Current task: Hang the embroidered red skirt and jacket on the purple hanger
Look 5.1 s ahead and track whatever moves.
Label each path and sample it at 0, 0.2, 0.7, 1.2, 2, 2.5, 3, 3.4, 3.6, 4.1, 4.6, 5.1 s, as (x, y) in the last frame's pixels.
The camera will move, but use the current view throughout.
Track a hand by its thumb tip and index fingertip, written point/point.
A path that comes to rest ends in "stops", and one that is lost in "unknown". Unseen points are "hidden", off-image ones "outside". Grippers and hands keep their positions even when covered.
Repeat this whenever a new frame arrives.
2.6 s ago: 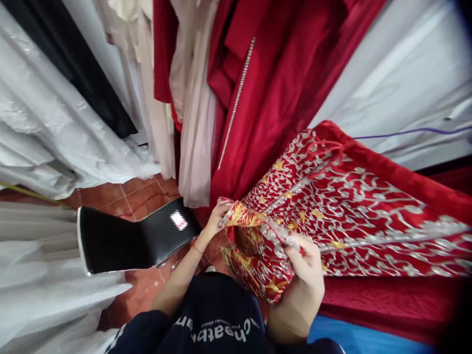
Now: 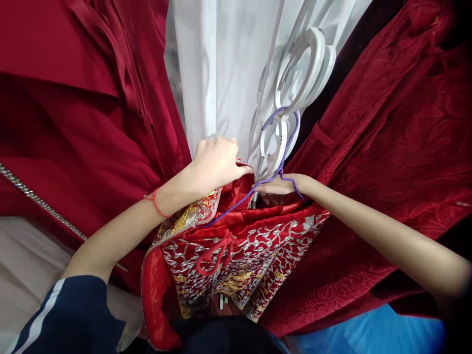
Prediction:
red jacket with gold and silver embroidery: (188, 224) (192, 218) (193, 228) (197, 213) (201, 192) (220, 243) (220, 230) (230, 234) (228, 237) (234, 251) (227, 248) (249, 266)
left hand: (253, 167)/(234, 160) (263, 156)/(240, 152) (265, 159)/(249, 163) (250, 176)/(240, 169) (146, 192)/(150, 189) (239, 296)/(240, 281) (204, 199)/(194, 203) (221, 220)/(208, 192) (221, 210)/(207, 197) (216, 224)/(206, 208) unknown
right hand: (243, 188)/(265, 203) (242, 191)/(266, 208) (245, 206)/(254, 197) (266, 198)/(272, 205) (288, 182)/(303, 183) (345, 181)/(342, 177) (348, 174)/(359, 189) (365, 219)/(354, 216) (370, 227)/(353, 219) (385, 258)/(376, 253) (407, 280)/(395, 274) (304, 310)/(296, 316)

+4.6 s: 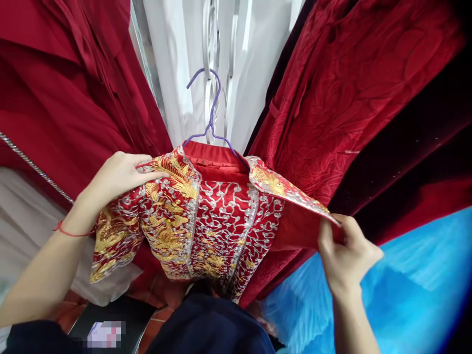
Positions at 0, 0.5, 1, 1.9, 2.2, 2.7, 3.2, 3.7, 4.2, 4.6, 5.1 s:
red jacket with gold and silver embroidery: (183, 202) (193, 210) (198, 207) (200, 200) (204, 203) (196, 203) (202, 198) (206, 199) (202, 206) (211, 210) (217, 208)
right hand: (312, 219)/(310, 218) (234, 244)/(230, 250) (221, 207)/(232, 217) (215, 198)/(221, 199) (223, 220)/(229, 224) (188, 238)/(187, 240) (245, 212)/(247, 222) (288, 221)/(281, 217) (268, 236)/(275, 221) (305, 267)/(309, 279) (312, 254)/(311, 258)

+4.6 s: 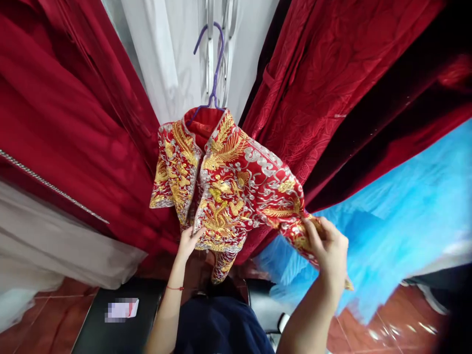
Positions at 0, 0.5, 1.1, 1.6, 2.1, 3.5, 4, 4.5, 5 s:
red jacket with gold and silver embroidery: (214, 185) (219, 183) (216, 174) (220, 172) (221, 168) (221, 167) (224, 167) (222, 167) (221, 166)
left hand: (206, 228)/(205, 229) (209, 229)/(207, 230) (173, 216)/(176, 215) (184, 220)/(188, 219) unknown
right hand: (302, 217)/(304, 227) (306, 208)/(303, 212) (215, 229)/(213, 230) (215, 235)/(212, 234) (224, 249)/(222, 252) (212, 258)/(213, 254) (218, 244)/(218, 241) (214, 245)/(214, 244) (215, 237)/(214, 242)

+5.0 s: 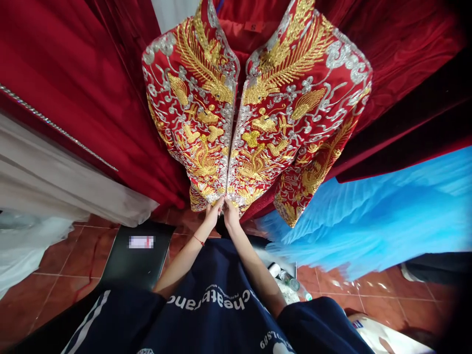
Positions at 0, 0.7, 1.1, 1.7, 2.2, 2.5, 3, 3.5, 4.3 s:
red jacket with gold and silver embroidery: (240, 118) (241, 118) (240, 116) (235, 131) (229, 131) (232, 127) (236, 113) (228, 114) (235, 127)
left hand: (219, 197)/(221, 201) (220, 207)/(221, 206) (219, 209)/(220, 209) (221, 205)/(221, 209) (220, 194)/(221, 194) (195, 138)/(193, 135) (154, 14)/(150, 45) (105, 16)/(114, 74) (205, 60)/(173, 60)
right hand: (226, 196)/(224, 201) (224, 207)/(224, 211) (222, 211)/(225, 217) (231, 126)/(227, 143) (232, 77)/(226, 102) (271, 58)/(266, 86) (346, 33)/(336, 76) (322, 77)/(323, 77) (304, 56)/(313, 76)

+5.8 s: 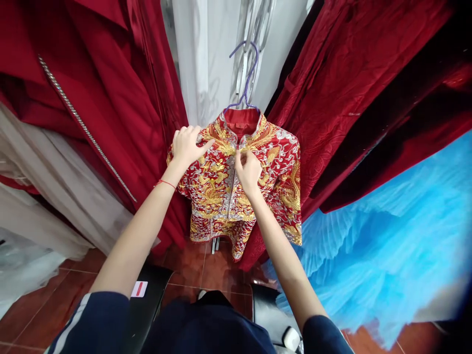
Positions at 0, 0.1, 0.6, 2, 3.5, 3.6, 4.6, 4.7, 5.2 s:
left hand: (217, 140)/(201, 135) (217, 140)/(201, 136) (214, 129)/(204, 135) (211, 129)/(203, 139) (212, 130)/(205, 137) (211, 130)/(205, 137) (221, 162)/(199, 137) (209, 158)/(191, 134) (165, 118)/(171, 117)
right hand: (237, 150)/(236, 160) (235, 145)/(235, 155) (238, 149)/(237, 157) (234, 176)/(236, 187) (226, 219)/(228, 217) (228, 221)/(231, 219) (254, 158)/(276, 147) (259, 151)/(288, 135) (279, 147)/(287, 138)

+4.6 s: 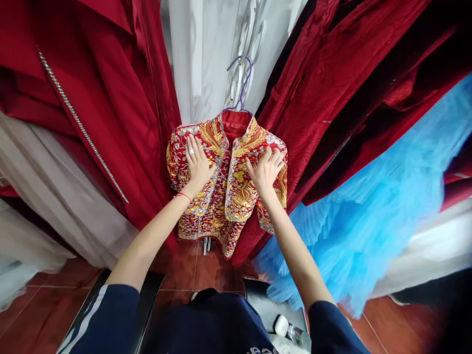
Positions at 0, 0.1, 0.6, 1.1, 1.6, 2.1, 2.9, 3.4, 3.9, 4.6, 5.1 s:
red jacket with gold and silver embroidery: (227, 169) (230, 169) (233, 166) (251, 176) (252, 182) (256, 234) (204, 273) (212, 256) (174, 270) (174, 294) outside
left hand: (218, 161)/(198, 137) (207, 157)/(190, 135) (166, 118)/(171, 118) (175, 113)/(179, 126) (202, 131)/(192, 133) (199, 130)/(189, 130) (222, 247)/(223, 247) (202, 230)/(201, 228) (176, 252)/(166, 256) unknown
right hand: (248, 157)/(267, 148) (252, 151)/(277, 137) (269, 147)/(275, 139) (273, 142)/(271, 141) (286, 145)/(285, 148) (278, 212)/(273, 217) (221, 249)/(215, 242) (232, 232)/(230, 219) (202, 246)/(198, 243) (166, 253)/(161, 231) (175, 236)/(178, 237)

